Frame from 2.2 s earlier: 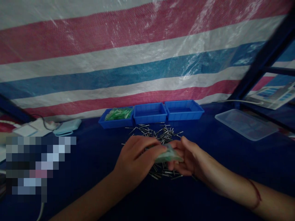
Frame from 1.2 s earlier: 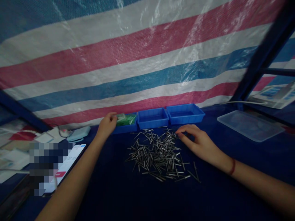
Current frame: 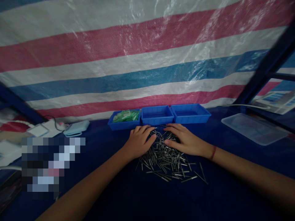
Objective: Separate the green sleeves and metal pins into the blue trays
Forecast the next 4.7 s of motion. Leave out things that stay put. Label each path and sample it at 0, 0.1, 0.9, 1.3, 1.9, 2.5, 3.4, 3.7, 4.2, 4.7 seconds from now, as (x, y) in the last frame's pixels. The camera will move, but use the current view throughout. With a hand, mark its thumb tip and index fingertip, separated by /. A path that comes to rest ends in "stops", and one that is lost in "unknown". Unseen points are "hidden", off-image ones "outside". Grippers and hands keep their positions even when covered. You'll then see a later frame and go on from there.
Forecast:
pile of metal pins: (164, 155) (165, 156) (165, 164) (160, 156) (168, 159) stops
left hand: (156, 136)/(157, 129) (157, 136)/(157, 129) (159, 188)/(159, 142) (151, 153)/(153, 134) (140, 136)/(145, 134) (143, 124)/(144, 117) (154, 137)/(157, 130) (161, 149)/(164, 144) (169, 158)/(169, 149) (168, 155)/(169, 153)
right hand: (166, 143)/(163, 131) (165, 143)/(162, 131) (182, 190)/(164, 145) (168, 165)/(161, 143) (167, 144)/(163, 130) (182, 124)/(178, 114) (179, 146)/(174, 142) (173, 161)/(167, 159) (175, 153)/(172, 152) (173, 154)/(171, 152)

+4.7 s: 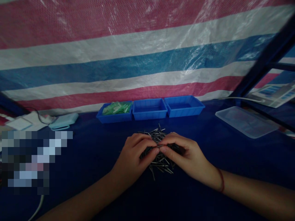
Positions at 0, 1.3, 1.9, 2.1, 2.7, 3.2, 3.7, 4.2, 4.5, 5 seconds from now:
metal pin: (159, 146) (158, 145) (153, 108) hidden hidden hidden hidden hidden hidden hidden
metal pin: hidden hidden hidden hidden hidden (155, 141) (158, 148) (158, 148) (157, 147) (155, 115)
left hand: (156, 149)/(157, 147) (156, 148)/(155, 149) (137, 135)/(142, 132) (139, 136)/(139, 136) (151, 154)/(153, 150) (151, 146)/(153, 144) (158, 153)/(158, 155) (159, 152)/(163, 152) (153, 151)/(155, 150) (142, 142)/(141, 125)
right hand: (161, 148)/(158, 147) (163, 148)/(156, 147) (155, 111)/(155, 110) (162, 127)/(160, 125) (166, 134)/(162, 133) (160, 151)/(156, 144) (161, 150)/(157, 147) (161, 149)/(155, 147) (160, 148)/(155, 146) (158, 119)/(155, 120)

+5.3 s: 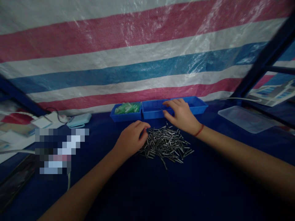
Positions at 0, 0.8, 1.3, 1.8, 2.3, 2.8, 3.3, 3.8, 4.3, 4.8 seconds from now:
metal pin: hidden hidden (165, 133) (171, 137) (169, 136) (168, 137) (161, 108) hidden hidden hidden
left hand: (145, 131)/(150, 127) (150, 138)/(152, 139) (162, 130)/(162, 137) (169, 140)/(170, 140) (166, 138)/(167, 137) (166, 139)/(167, 138) (154, 131)/(157, 126) (159, 146)/(159, 146) (169, 149)/(168, 142) (171, 146)/(169, 146)
right hand: (165, 112)/(163, 107) (171, 132)/(169, 120) (170, 140)/(169, 135) (173, 139)/(170, 138) (171, 138)/(170, 138) (172, 139)/(166, 138) (165, 103)/(163, 102) (178, 125)/(174, 125) (176, 130)/(171, 130) (176, 131)/(170, 131)

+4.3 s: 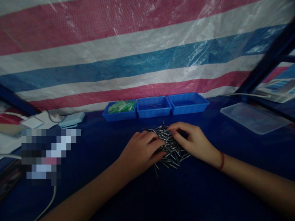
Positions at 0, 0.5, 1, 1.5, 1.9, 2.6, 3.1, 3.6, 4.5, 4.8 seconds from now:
metal pin: hidden hidden (165, 138) (167, 140) (165, 140) (166, 124) hidden hidden hidden hidden
left hand: (164, 153)/(163, 145) (166, 149)/(164, 149) (162, 140)/(165, 142) (164, 142)/(166, 141) (161, 144)/(162, 143) (158, 140)/(158, 134) (147, 135)/(151, 135) (154, 154)/(154, 153) (159, 150)/(161, 151) (165, 153)/(166, 146)
right hand: (172, 132)/(167, 131) (172, 132)/(166, 133) (169, 140)/(165, 138) (169, 141)/(164, 140) (169, 142)/(164, 140) (172, 126)/(167, 127) (166, 112)/(164, 108) (177, 129)/(173, 123) (170, 155)/(166, 153) (169, 151)/(165, 156)

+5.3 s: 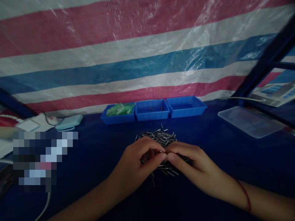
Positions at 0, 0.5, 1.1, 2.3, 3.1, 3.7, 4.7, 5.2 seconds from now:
metal pin: hidden hidden hidden hidden hidden (165, 156) (164, 154) (163, 117)
left hand: (163, 155)/(165, 154) (162, 153)/(166, 151) (161, 154)/(167, 155) (153, 154)/(153, 155) (153, 156)/(152, 160) (166, 157)/(166, 161) (160, 156)/(162, 156) (154, 147)/(152, 138)
right hand: (167, 157)/(165, 166) (167, 154)/(164, 155) (170, 158)/(167, 155) (173, 135)/(171, 137) (169, 146)/(168, 152) (166, 157)/(163, 157) (166, 155)/(164, 158) (168, 118)/(164, 120)

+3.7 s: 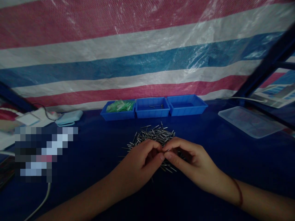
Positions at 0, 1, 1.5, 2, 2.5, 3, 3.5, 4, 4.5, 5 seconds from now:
metal pin: (163, 153) (163, 151) (163, 114) hidden hidden hidden hidden hidden hidden hidden
left hand: (164, 154)/(164, 158) (159, 153)/(161, 152) (153, 144)/(152, 135) (137, 136)/(140, 134) (151, 153)/(152, 151) (152, 152)/(150, 150) (161, 153)/(163, 152) (162, 155)/(165, 155) (162, 153)/(165, 152) (163, 153)/(161, 152)
right hand: (165, 153)/(162, 154) (164, 152)/(162, 154) (168, 115)/(164, 117) (169, 123)/(167, 118) (172, 131)/(169, 128) (169, 141)/(164, 138) (165, 156)/(160, 154) (164, 157)/(162, 165) (170, 150)/(165, 150) (168, 150)/(164, 151)

